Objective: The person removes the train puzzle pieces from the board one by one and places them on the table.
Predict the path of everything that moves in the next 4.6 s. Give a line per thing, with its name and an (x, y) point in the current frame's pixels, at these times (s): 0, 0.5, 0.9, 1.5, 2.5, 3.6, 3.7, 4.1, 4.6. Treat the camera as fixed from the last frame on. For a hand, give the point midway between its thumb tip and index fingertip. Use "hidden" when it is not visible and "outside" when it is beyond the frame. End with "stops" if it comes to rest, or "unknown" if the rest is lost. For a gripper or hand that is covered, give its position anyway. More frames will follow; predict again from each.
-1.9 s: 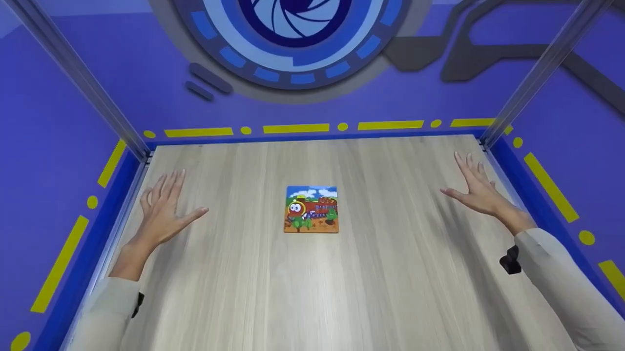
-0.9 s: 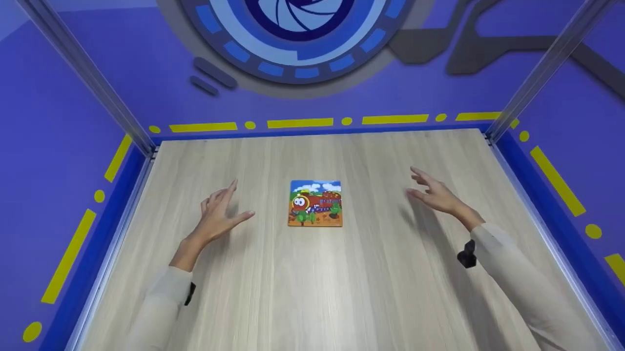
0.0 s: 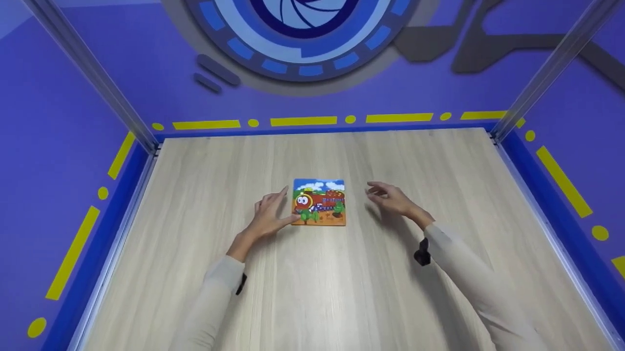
puzzle corner piece with cloud and red train roof: (336, 188) (336, 188) (336, 188) (338, 192) (336, 190) (341, 189) (347, 188) (376, 187) (423, 191)
left hand: (296, 205) (317, 201) (328, 203) stops
right hand: (372, 194) (356, 194) (346, 193) (341, 195) (342, 193) (349, 189) (353, 189) (383, 189) (430, 192)

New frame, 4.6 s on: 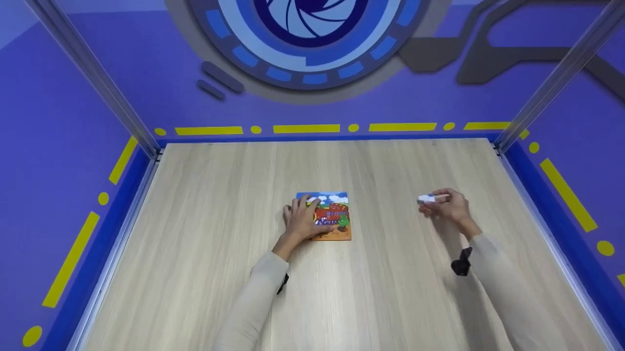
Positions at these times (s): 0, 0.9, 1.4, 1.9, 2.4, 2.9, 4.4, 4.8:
puzzle corner piece with cloud and red train roof: (426, 202) (459, 212) stops
right hand: (433, 203) (465, 216) (462, 210) (414, 199) (354, 199) (335, 202) stops

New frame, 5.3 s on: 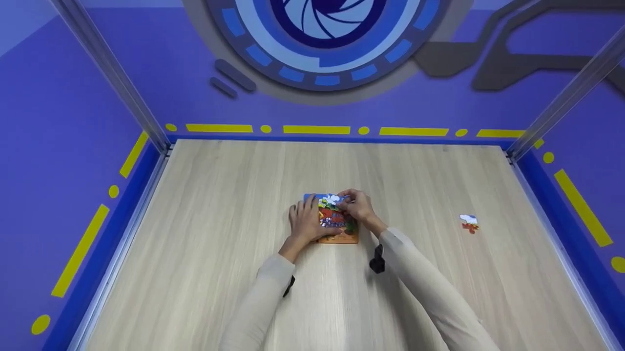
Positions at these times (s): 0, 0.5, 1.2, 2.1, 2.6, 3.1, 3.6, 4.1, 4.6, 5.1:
puzzle edge piece with cloud and blue sky: (332, 201) (334, 196) (388, 195) (432, 215) (433, 218) stops
right hand: (342, 204) (345, 200) (397, 198) (443, 216) (444, 220) (443, 222) (434, 215) (404, 211) (366, 206) (331, 202)

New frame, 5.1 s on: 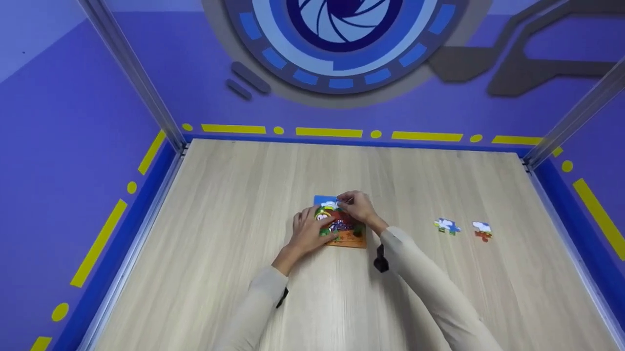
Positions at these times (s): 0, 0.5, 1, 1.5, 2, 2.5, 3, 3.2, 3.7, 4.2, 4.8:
puzzle corner piece with sky and green hill: (322, 203) (322, 203) (322, 203) (322, 203) (322, 203) (322, 203) (323, 202) (324, 202) (324, 202) (356, 194) (406, 207)
right hand: (341, 204) (334, 206) (334, 208) (334, 208) (332, 208) (335, 204) (335, 204) (334, 205) (333, 204) (363, 194) (414, 207)

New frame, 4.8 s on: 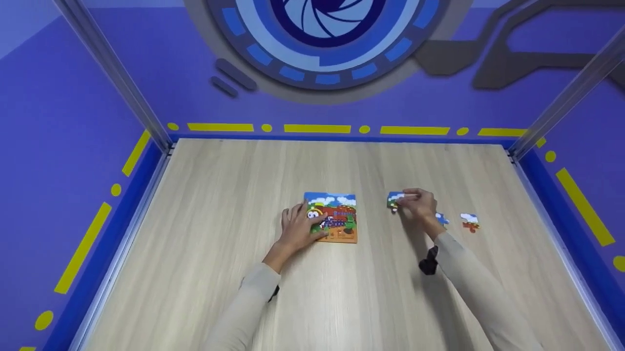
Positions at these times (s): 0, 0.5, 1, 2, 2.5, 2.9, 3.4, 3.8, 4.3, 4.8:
puzzle corner piece with sky and green hill: (395, 201) (405, 208) stops
left hand: (331, 225) (331, 226) (332, 226) (344, 226) stops
right hand: (404, 201) (413, 209) (414, 212) (387, 212) (357, 217) stops

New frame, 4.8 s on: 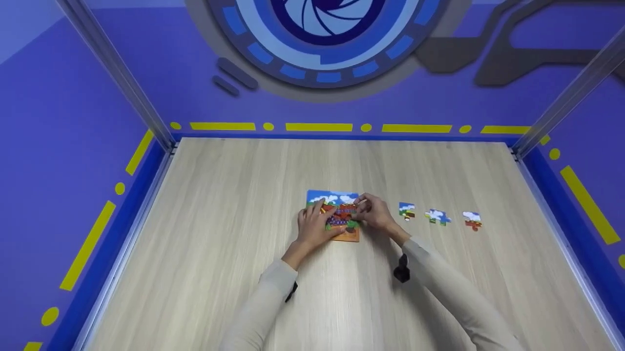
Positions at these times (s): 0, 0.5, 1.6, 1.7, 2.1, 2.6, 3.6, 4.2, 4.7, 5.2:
puzzle piece with red train carriage: (348, 212) (357, 211) (402, 217) (406, 219) (427, 225) (458, 236) (477, 246) stops
right hand: (357, 213) (369, 211) (414, 217) (419, 218) (440, 224) (472, 236) (486, 248) (485, 246) (448, 225) (385, 215)

